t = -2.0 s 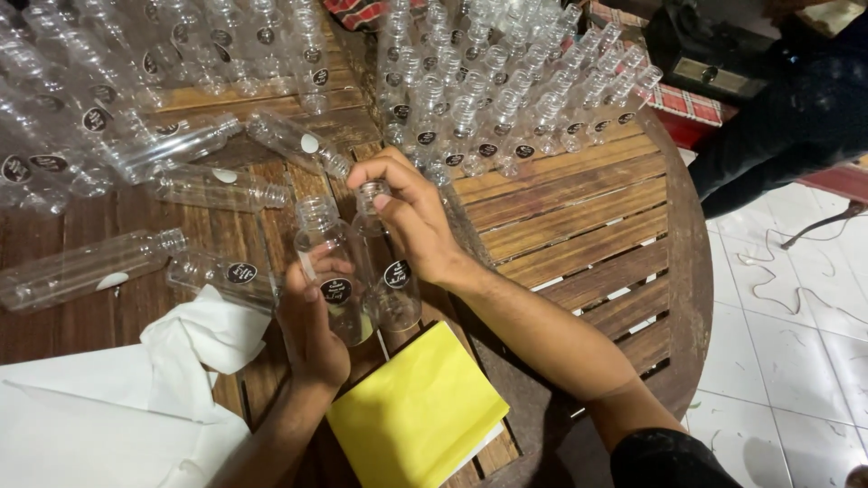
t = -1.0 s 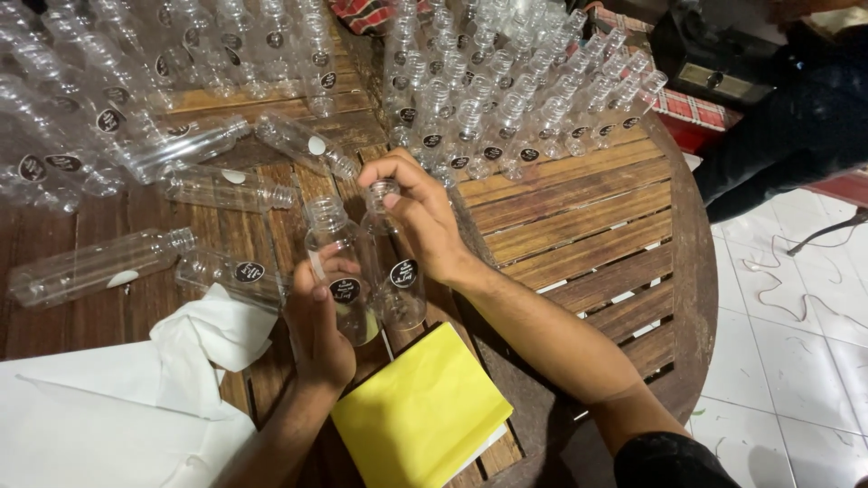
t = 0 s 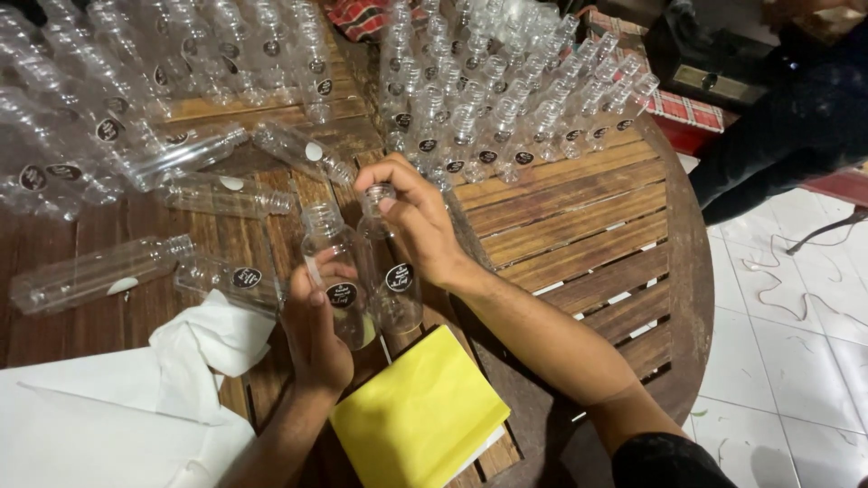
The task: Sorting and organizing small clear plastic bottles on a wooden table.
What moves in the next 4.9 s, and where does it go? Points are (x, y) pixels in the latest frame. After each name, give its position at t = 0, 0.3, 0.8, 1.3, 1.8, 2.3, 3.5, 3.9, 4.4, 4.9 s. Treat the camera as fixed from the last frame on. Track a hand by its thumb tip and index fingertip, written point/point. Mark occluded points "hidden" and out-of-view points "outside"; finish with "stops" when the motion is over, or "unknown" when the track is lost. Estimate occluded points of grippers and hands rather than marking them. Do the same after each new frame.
clear plastic bottle with black label: (336, 277) (337, 278) (333, 277) (334, 277) (337, 275) (330, 270) (325, 276) (324, 276) stops
clear plastic bottle with black label: (391, 263) (390, 263) (388, 265) (390, 265) (390, 261) (387, 258) (379, 274) (386, 278) (384, 280) (375, 272)
left hand: (310, 293)/(334, 252) (310, 295)/(331, 252) (318, 298)/(325, 253) (314, 298)/(326, 248) (314, 293)/(323, 244) (317, 292)/(310, 249) (309, 296)/(304, 252) (312, 298)/(304, 253) (311, 298)/(302, 253) (319, 298)/(291, 247)
right hand: (381, 207)/(355, 192) (383, 205)/(357, 188) (381, 211)/(354, 192) (381, 207)/(354, 192) (383, 205)/(357, 187) (382, 196)/(357, 178) (356, 214)/(361, 212) (351, 235)/(352, 232) (349, 245)/(365, 237) (353, 242)/(354, 216)

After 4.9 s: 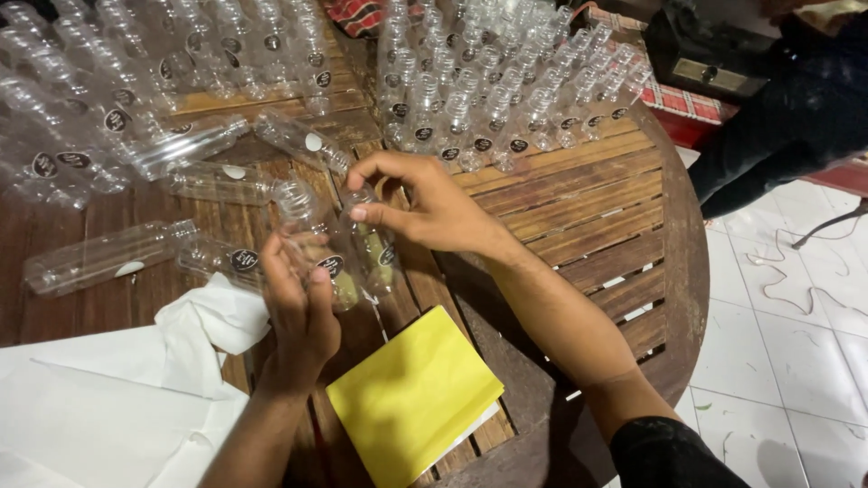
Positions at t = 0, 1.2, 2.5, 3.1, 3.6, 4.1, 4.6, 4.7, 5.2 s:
clear plastic bottle with black label: (316, 248) (277, 291) (276, 296) (161, 356) (62, 441) outside outside outside outside
clear plastic bottle with black label: (370, 244) (324, 271) (316, 272) (226, 321) (146, 386) (98, 419) (84, 427) (84, 427) (74, 422)
left hand: (317, 270)/(291, 223) (303, 313)/(257, 272) (296, 325)/(245, 281) (170, 388)/(151, 328) outside/(37, 404) outside outside outside outside
right hand: (349, 215)/(350, 189) (321, 273)/(301, 227) (349, 269)/(323, 220) (186, 307)/(201, 279) (79, 367)/(93, 341) (26, 399)/(30, 378) (6, 413)/(12, 389) (3, 413)/(13, 388) outside

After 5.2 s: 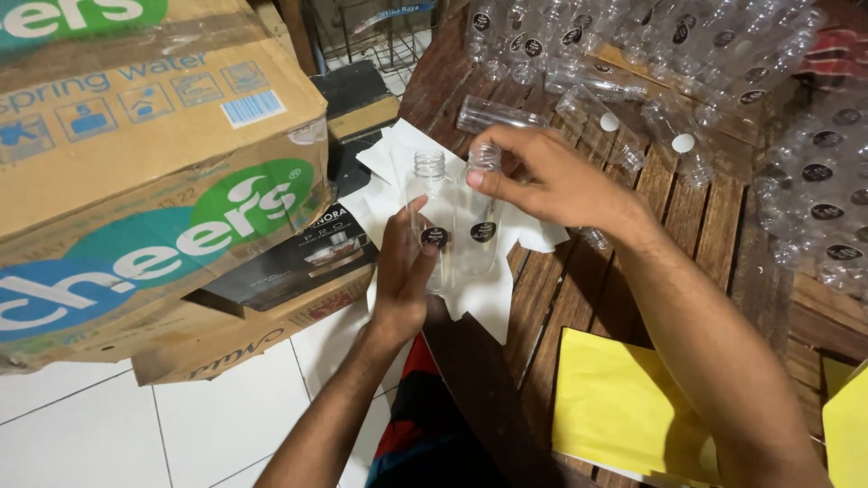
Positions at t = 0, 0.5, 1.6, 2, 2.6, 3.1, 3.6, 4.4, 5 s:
clear plastic bottle with black label: (431, 220) (493, 222) (600, 226) (596, 222) (583, 231) (554, 226) (550, 227) (575, 236) (548, 208)
clear plastic bottle with black label: (481, 214) (546, 222) (659, 238) (669, 245) outside outside outside outside hidden
left hand: (427, 242)/(426, 190) (491, 253)/(483, 203) (602, 265)/(584, 211) (599, 260)/(582, 208) (584, 262)/(575, 220) (560, 264)/(547, 223) (562, 262)/(551, 217) (572, 265)/(567, 213) (562, 252)/(540, 211)
right hand: (474, 177)/(468, 159) (541, 191)/(540, 169) (678, 227)/(677, 200) (678, 245)/(684, 211) outside outside outside outside (678, 270)/(671, 229)

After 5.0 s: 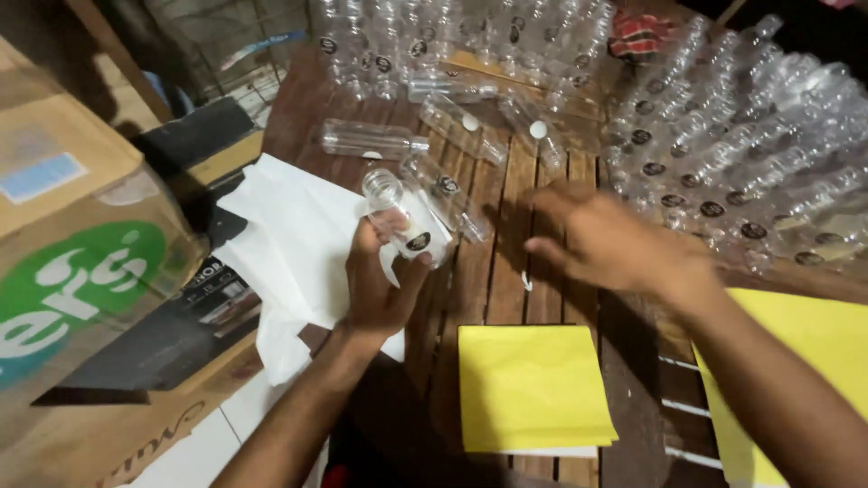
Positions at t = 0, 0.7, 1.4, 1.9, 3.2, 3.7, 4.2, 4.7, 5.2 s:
clear plastic bottle with black label: (403, 220) (419, 224) (416, 218) (399, 217) (451, 262) stops
clear plastic bottle with black label: (445, 194) (445, 194) (453, 199) (505, 201) (492, 215) (470, 187) stops
clear plastic bottle with round label: (373, 140) (373, 140) (373, 140) (373, 140) (373, 140) (373, 140) (374, 146) (415, 103) (409, 145)
clear plastic bottle with round label: (464, 129) (464, 129) (464, 129) (464, 129) (464, 129) (464, 129) (464, 129) (488, 119) (479, 136)
left hand: (424, 259)/(399, 224) (431, 259)/(407, 227) (427, 253)/(402, 215) (411, 252)/(392, 213) (440, 279)/(449, 240) (440, 302)/(445, 222) (397, 175)/(406, 117) (423, 119)/(425, 84) (415, 127)/(421, 134)
right hand: (533, 252)/(521, 216) (478, 264)/(493, 229) (490, 239)/(495, 221) (530, 175)/(506, 154) (521, 210)/(489, 182) (504, 183)/(465, 139) (500, 179)/(503, 146) (507, 115)/(509, 94) (489, 140)/(478, 109)

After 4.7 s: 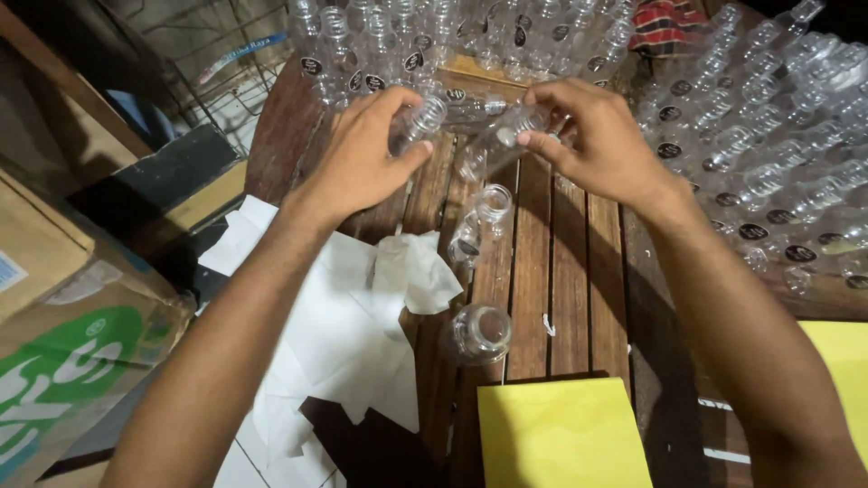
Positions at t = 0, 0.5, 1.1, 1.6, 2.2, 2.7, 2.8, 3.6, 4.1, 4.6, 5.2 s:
clear plastic bottle with round label: (415, 125) (412, 183) (409, 173) (403, 170) (402, 175) (408, 188) stops
clear plastic bottle with round label: (500, 141) (491, 167) (495, 177) stops
clear plastic bottle with black label: (465, 107) (465, 107) (460, 136) (448, 107) (445, 156) (449, 165) stops
clear plastic bottle with black label: hidden hidden hidden hidden hidden hidden hidden (580, 57) (495, 106) (498, 119) (500, 132)
clear plastic bottle with black label: hidden hidden hidden hidden hidden hidden hidden hidden (336, 59) (342, 67) (332, 78)
left hand: (427, 150)/(427, 109) (423, 188)/(427, 172) (408, 186)/(407, 126) (357, 102)/(346, 45) (377, 148)/(417, 127) (387, 141)/(387, 86) (378, 135)/(378, 82) (341, 75)/(322, 20) (329, 64)/outside (340, 43)/outside (327, 51)/(326, 19)
right hand: (524, 141)/(525, 115) (508, 179)/(492, 139) (537, 153)/(500, 131) (470, 110)/(461, 77) (450, 168)/(450, 152) (505, 66)/(506, 55) (547, 26)/(550, 21) (595, 42)/(591, 15) (506, 90)/(493, 64) (498, 126)/(487, 97) (560, 182)/(571, 148)

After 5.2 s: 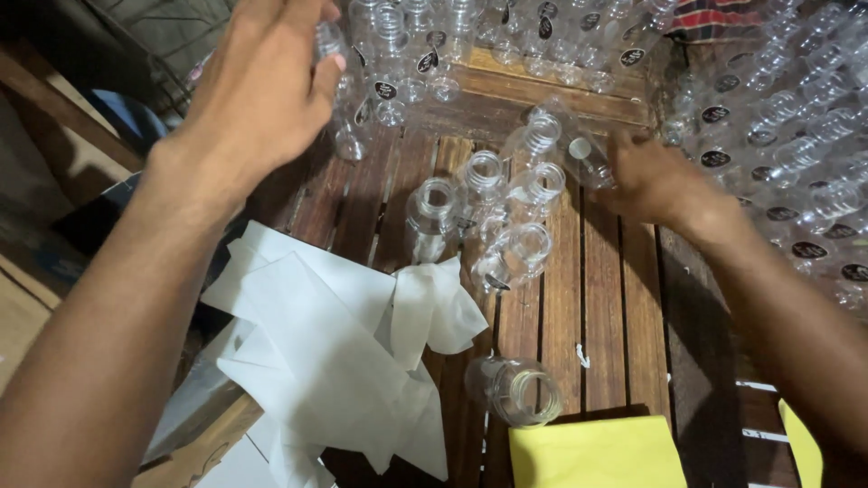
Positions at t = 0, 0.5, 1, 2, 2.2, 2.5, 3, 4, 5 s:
clear plastic bottle with round label: (580, 152) (618, 171) (594, 202) (589, 191) (589, 191) (589, 191) (589, 191) (589, 191) hidden
clear plastic bottle with black label: (342, 95) (360, 190) (367, 202) stops
clear plastic bottle with black label: hidden hidden hidden (390, 79) (392, 81) (440, 113) (496, 135) (473, 121) (473, 121)
clear plastic bottle with black label: hidden hidden hidden (456, 50) (459, 53) (552, 79) (604, 146) (628, 145) hidden
left hand: (337, 67)/(333, 28) (362, 177)/(344, 148) (383, 196)/(363, 151) (397, 52)/(389, 31) (400, 53)/(392, 34) (428, 76)/(439, 67) (479, 130)/(489, 129) unknown
right hand: (595, 198)/(606, 157) (632, 154)/(637, 133) (580, 189)/(620, 179) (472, 44)/(457, 4) (492, 39)/(499, 36) (563, 87)/(541, 57) (607, 150)/(598, 126) outside (346, 7)/outside

